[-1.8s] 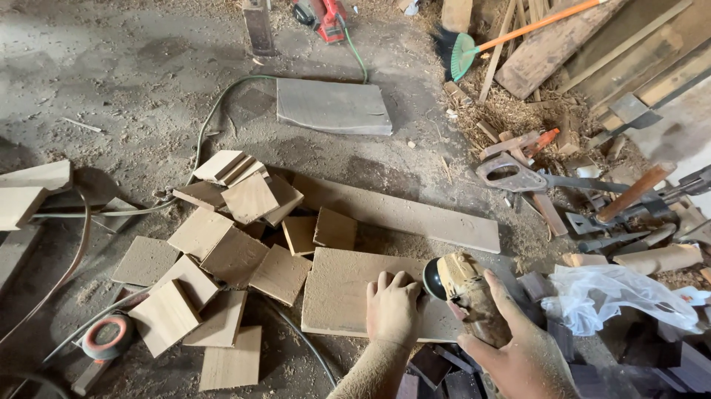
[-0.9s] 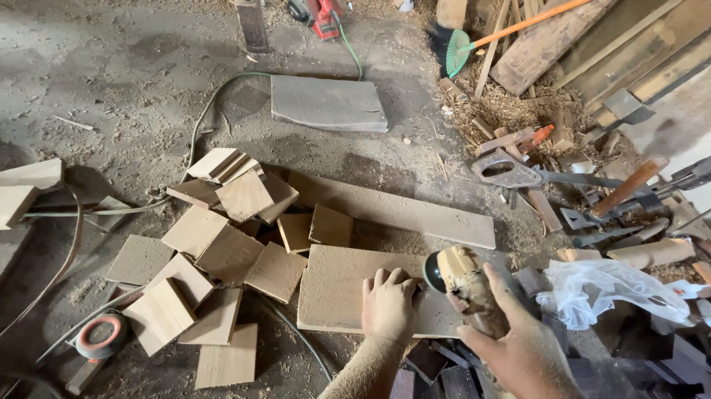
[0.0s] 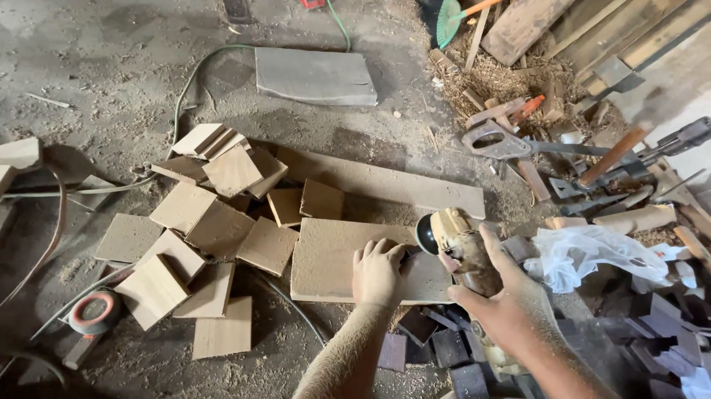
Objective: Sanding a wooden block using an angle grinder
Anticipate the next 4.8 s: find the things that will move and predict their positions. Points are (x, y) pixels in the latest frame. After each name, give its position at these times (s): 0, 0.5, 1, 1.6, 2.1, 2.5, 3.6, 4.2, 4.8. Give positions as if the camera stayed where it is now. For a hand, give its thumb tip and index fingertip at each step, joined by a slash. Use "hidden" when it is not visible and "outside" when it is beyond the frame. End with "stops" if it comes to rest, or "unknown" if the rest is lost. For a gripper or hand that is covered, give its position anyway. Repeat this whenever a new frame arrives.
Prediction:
dusty beige angle grinder: (471, 264) (462, 268) (467, 261) (460, 265) (492, 256) (496, 258) (458, 267) (491, 265) (483, 262)
right hand: (458, 297)/(485, 226) (452, 300)/(474, 231) (455, 294)/(477, 223) (450, 298)/(465, 225) (477, 280)/(503, 216) (478, 284)/(510, 222) (447, 300)/(467, 232) (472, 287)/(510, 222) (466, 293)/(498, 230)

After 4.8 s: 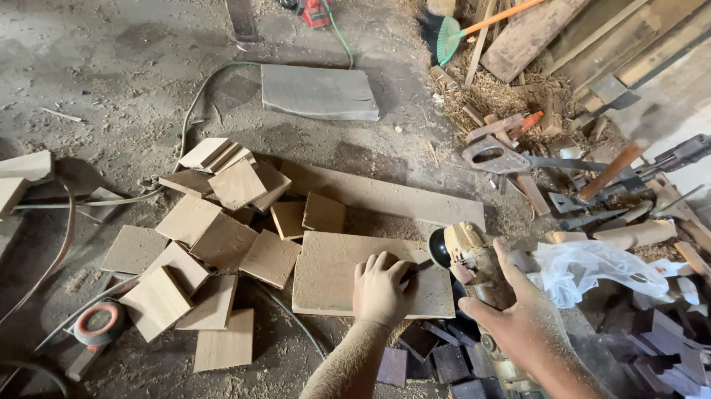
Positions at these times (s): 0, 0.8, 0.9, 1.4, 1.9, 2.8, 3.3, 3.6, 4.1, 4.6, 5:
dusty beige angle grinder: (484, 277) (462, 288) (460, 288) (466, 287) (478, 280) (463, 284) (492, 272) (489, 273) (476, 275) (469, 278) (462, 278)
left hand: (415, 278)/(410, 270) (415, 276)/(403, 272) (414, 276)/(402, 274) (419, 275)/(405, 272) (419, 276)/(408, 269) (417, 274)/(404, 272) (421, 274)/(404, 270) (408, 269)/(401, 255) (410, 272)/(404, 258) stops
right hand: (468, 308)/(498, 244) (452, 323)/(473, 253) (449, 322)/(469, 252) (452, 316)/(477, 248) (468, 309)/(489, 243) (452, 318)/(470, 248) (474, 301)/(505, 237) (470, 301)/(507, 238) (462, 308)/(488, 241) (456, 309)/(478, 242) (453, 311)/(468, 242)

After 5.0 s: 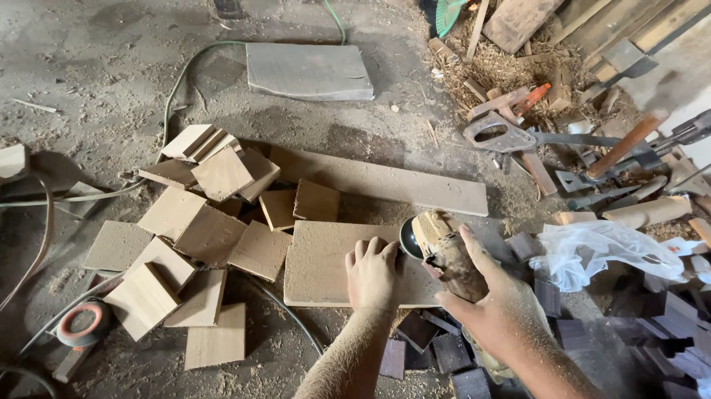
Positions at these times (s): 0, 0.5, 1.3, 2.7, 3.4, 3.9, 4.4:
dusty beige angle grinder: (457, 266) (462, 262) (455, 269) (448, 265) (428, 263) (433, 267) (423, 265)
left hand: (404, 255)/(395, 248) (402, 256)/(397, 248) (403, 258)/(396, 250) (401, 286)/(398, 265) (400, 293)/(397, 266) (402, 295)/(398, 262) (401, 296)/(399, 268)
right hand: (446, 301)/(464, 228) (447, 291)/(471, 221) (444, 304)/(466, 232) (430, 293)/(465, 231) (411, 287)/(442, 227) (419, 294)/(448, 232) (410, 290)/(436, 226)

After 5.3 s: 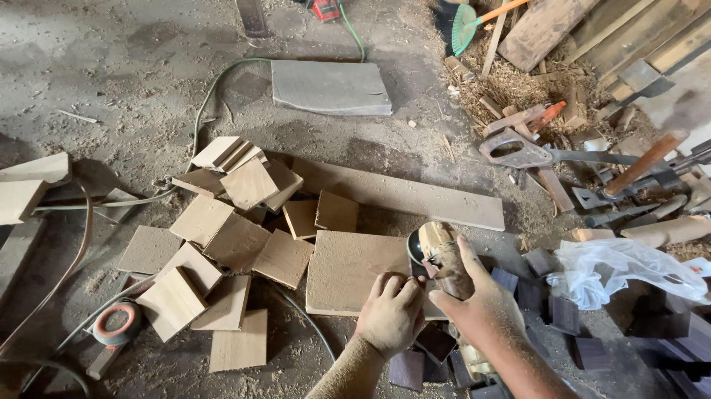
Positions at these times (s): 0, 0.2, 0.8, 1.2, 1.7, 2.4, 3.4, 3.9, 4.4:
dusty beige angle grinder: (451, 275) (472, 274) (498, 282) (493, 283) (483, 281) (471, 280) (459, 276) (502, 286) (508, 285)
small dark wooden block: (420, 268) (421, 262) (430, 267) (433, 270) (435, 267) (433, 266) (429, 268) (434, 266) (439, 265)
left hand: (426, 311)/(422, 280) (425, 308)/(422, 278) (445, 292)/(422, 269) (443, 293)/(432, 265) (450, 322)/(433, 276) (447, 326)/(433, 278) (445, 328)/(430, 286) (445, 325)/(435, 279) (436, 278)/(430, 245)
right hand: (438, 298)/(464, 238) (456, 297)/(487, 237) (479, 308)/(519, 252) (472, 306)/(513, 251) (465, 304)/(502, 250) (452, 304)/(488, 249) (442, 300)/(475, 241) (480, 305)/(527, 251) (486, 309)/(532, 255)

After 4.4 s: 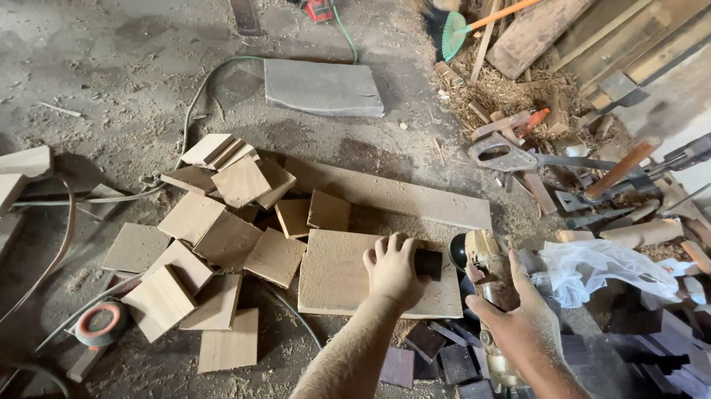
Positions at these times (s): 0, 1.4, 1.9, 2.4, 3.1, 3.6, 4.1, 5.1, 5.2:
dusty beige angle grinder: (494, 283) (470, 285) (457, 281) (453, 277) (454, 276) (443, 279) (472, 274) (491, 278) (487, 278)
left hand: (424, 277)/(419, 244) (441, 331)/(423, 285) (438, 332)/(423, 282) (437, 333)/(419, 281) (439, 331)/(419, 281) (440, 330)/(418, 285) (441, 329)/(422, 278) (426, 287)/(408, 263) (439, 300)/(411, 261)
right hand: (474, 306)/(517, 254) (452, 310)/(485, 258) (439, 305)/(473, 249) (440, 306)/(468, 247) (439, 303)/(467, 246) (432, 305)/(456, 245) (455, 296)/(489, 237) (472, 300)/(514, 245) (468, 300)/(511, 249)

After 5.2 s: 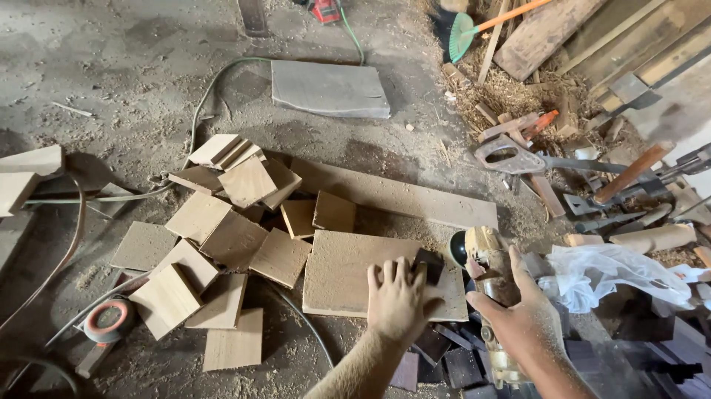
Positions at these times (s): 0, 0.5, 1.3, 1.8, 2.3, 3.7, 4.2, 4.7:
dusty beige angle grinder: (494, 279) (475, 281) (472, 262) (480, 263) (465, 272) (453, 271) (438, 271) (458, 271)
small dark wooden block: (428, 267) (427, 266) (416, 257) (420, 257) (416, 259) (413, 260) (411, 265) (414, 259)
left hand: (445, 300)/(417, 261) (452, 329)/(429, 279) (447, 327)/(424, 285) (413, 282)/(415, 256) (431, 307)/(420, 272) (430, 308)/(420, 273) (433, 309)/(420, 289) (432, 311)/(421, 275)
right hand: (474, 301)/(519, 250) (458, 304)/(494, 248) (456, 285)/(499, 233) (460, 287)/(496, 235) (447, 298)/(479, 239) (439, 298)/(467, 238) (427, 297)/(450, 237) (444, 299)/(471, 237)

